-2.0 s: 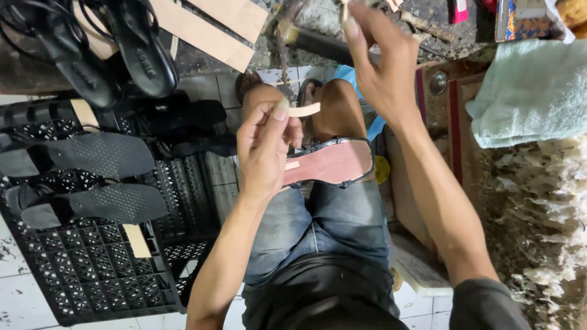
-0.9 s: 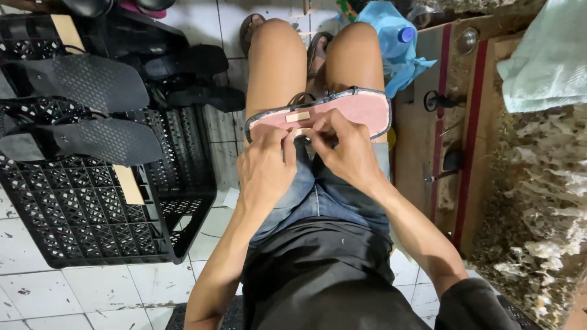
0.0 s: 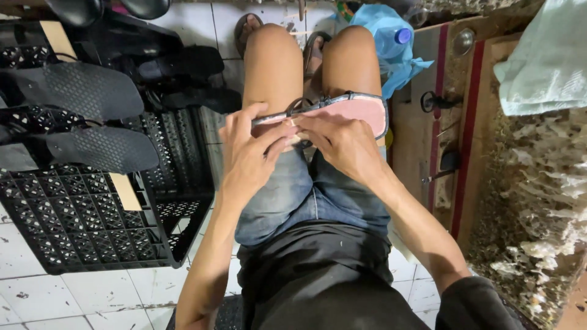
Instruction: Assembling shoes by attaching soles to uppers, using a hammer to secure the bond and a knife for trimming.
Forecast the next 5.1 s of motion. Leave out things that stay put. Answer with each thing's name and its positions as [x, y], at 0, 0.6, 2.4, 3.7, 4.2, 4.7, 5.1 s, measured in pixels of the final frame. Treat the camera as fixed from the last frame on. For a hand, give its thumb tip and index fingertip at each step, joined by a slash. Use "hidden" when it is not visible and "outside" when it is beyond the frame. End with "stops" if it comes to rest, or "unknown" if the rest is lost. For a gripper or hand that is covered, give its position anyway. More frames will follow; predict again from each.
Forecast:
black strappy sandal upper with pink underside: [321, 115] [318, 122] [577, 176] [317, 186] [336, 172] [325, 203] [327, 205]
black rubber outsole with block heel: hidden hidden outside [369, 252] [354, 236] [365, 240] [369, 240]
small beige strip: [295, 139] [300, 139] outside [334, 185] hidden hidden hidden
left hand: [287, 138]/[290, 128] [288, 142]/[265, 113] outside [318, 161]/[296, 130] [333, 189]/[357, 161] [325, 194]/[350, 170] [335, 196]/[360, 173]
right hand: [307, 130]/[296, 123] [314, 131]/[305, 117] outside [372, 230]/[383, 195] [360, 222]/[375, 181] [365, 229]/[378, 187] [368, 229]/[381, 187]

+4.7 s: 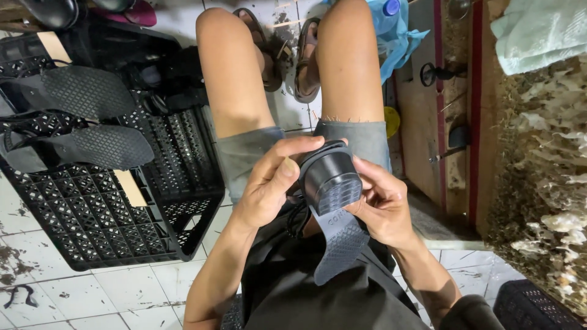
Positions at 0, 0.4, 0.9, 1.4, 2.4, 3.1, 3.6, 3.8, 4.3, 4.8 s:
black strappy sandal upper with pink underside: [301, 179] [302, 179] [301, 192] [299, 190] [307, 185] [345, 143] stops
black rubber outsole with block heel: [338, 211] [340, 209] [341, 207] [339, 208] [311, 214] [353, 170] [354, 177] [353, 175] [353, 173] [354, 170]
left hand: [285, 162]/[313, 139] [293, 163]/[319, 139] [300, 171]/[324, 140] [342, 207]/[315, 145] [274, 204]/[256, 162] [315, 200]/[312, 174] [322, 201]/[319, 180] [322, 200]/[317, 184] [325, 196]/[317, 193] [335, 178]/[321, 182]
right hand: [345, 202]/[354, 158] [345, 201]/[355, 157] [346, 201]/[358, 154] [349, 201]/[358, 163] [333, 251]/[316, 178] [381, 162]/[382, 154] [343, 180]/[353, 172] [343, 179]/[351, 172] [342, 175]/[348, 170] [349, 170]/[355, 167]

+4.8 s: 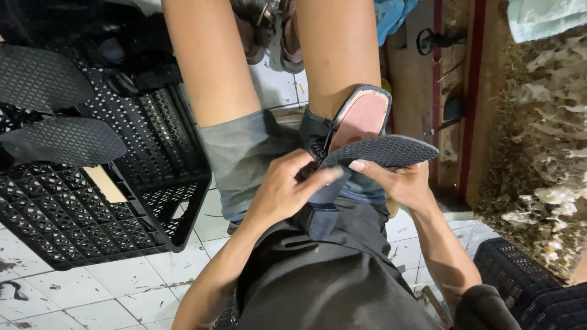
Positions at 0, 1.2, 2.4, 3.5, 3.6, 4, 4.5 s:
black strappy sandal upper with pink underside: [349, 133] [353, 145] [342, 150] [340, 170] [339, 172] [328, 188] [299, 196]
black rubber outsole with block heel: [356, 160] [351, 177] [338, 193] [340, 205] [340, 208] [327, 226] [298, 217]
left hand: [336, 171]/[320, 174] [342, 189]/[328, 172] [323, 193]/[310, 177] [317, 204]/[308, 194] [320, 206]/[310, 181] [310, 201]/[318, 189] [279, 166]/[279, 191]
right hand: [350, 160]/[357, 156] [373, 162]/[382, 142] [365, 177]/[376, 159] [370, 180]/[390, 169] [368, 182]/[387, 172] [347, 195]/[360, 183] [304, 192]/[311, 171]

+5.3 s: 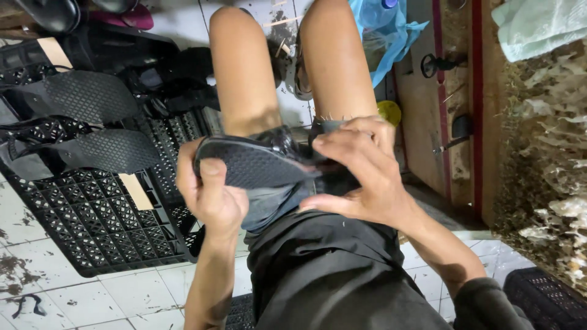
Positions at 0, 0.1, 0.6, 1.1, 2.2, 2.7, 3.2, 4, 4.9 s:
black strappy sandal upper with pink underside: [280, 149] [287, 136] [285, 126] [295, 115] [305, 111] [307, 111] [311, 111] [313, 117] [314, 74]
black rubber outsole with block heel: [280, 168] [283, 158] [286, 141] [292, 135] [306, 128] [318, 124] [326, 128] [333, 130] [351, 69]
left hand: [218, 157]/[221, 152] [233, 160]/[229, 148] [272, 147]/[255, 138] [278, 134]/[285, 132] [303, 126]/[299, 125] [310, 125]/[312, 119] [314, 131]/[315, 132] [310, 137]/[317, 136] [346, 174]/[300, 129]
right hand: [296, 207]/[315, 142] [290, 179]/[308, 134] [280, 151]/[281, 131] [289, 136]/[295, 131] [314, 114]/[319, 123] [328, 118]/[328, 97] [333, 121]/[328, 91] [347, 144]/[349, 114] [362, 128]/[347, 102]

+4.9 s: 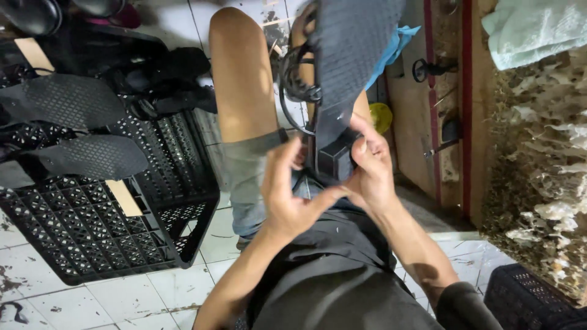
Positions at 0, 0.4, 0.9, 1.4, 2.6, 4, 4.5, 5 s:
black strappy sandal upper with pink underside: [310, 82] [325, 79] [319, 84] [301, 92] [302, 139] [282, 159] [293, 170] [295, 167]
black rubber outsole with block heel: [347, 78] [352, 83] [352, 84] [343, 92] [313, 134] [297, 152] [306, 164] [307, 162]
left hand: [342, 184]/[296, 138] [345, 181]/[297, 148] [333, 180]/[304, 146] [309, 159]/[306, 159] [289, 149]/[274, 161] [282, 142]/[279, 85] [298, 154]/[286, 89] [306, 166]/[289, 87]
right hand: [357, 137]/[343, 110] [359, 147]/[339, 119] [350, 159]/[344, 133] [328, 178]/[339, 141] [325, 142]/[339, 152] unknown

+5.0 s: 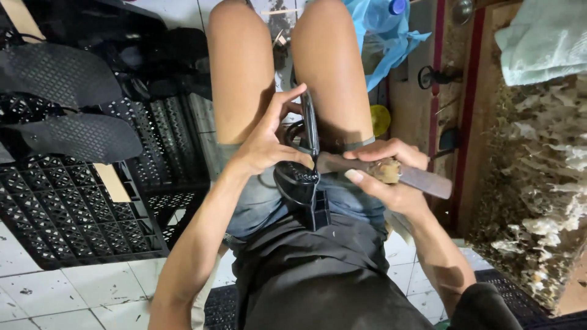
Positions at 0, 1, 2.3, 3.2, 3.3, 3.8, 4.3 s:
black strappy sandal upper with pink underside: [303, 167] [306, 163] [317, 218] [342, 234] [357, 212] [302, 123] [299, 121]
black rubber outsole with block heel: [315, 163] [316, 160] [335, 216] [365, 237] [374, 220] [317, 116] [311, 117]
hammer with black-wrapped handle: [385, 171] [387, 150] [439, 211] [464, 197] [463, 217] [378, 214] [411, 221]
left hand: [314, 166]/[302, 85] [316, 143]/[301, 84] [331, 217]/[335, 186] [363, 225]/[363, 210] [369, 225]/[369, 202] [320, 172]/[277, 135] [332, 194]/[312, 154]
right hand: [349, 172]/[361, 155] [353, 151]/[362, 128] [386, 230]/[392, 198] [435, 225]/[426, 180] [416, 253]/[428, 192] [339, 194]/[352, 183] [374, 219]/[382, 205]

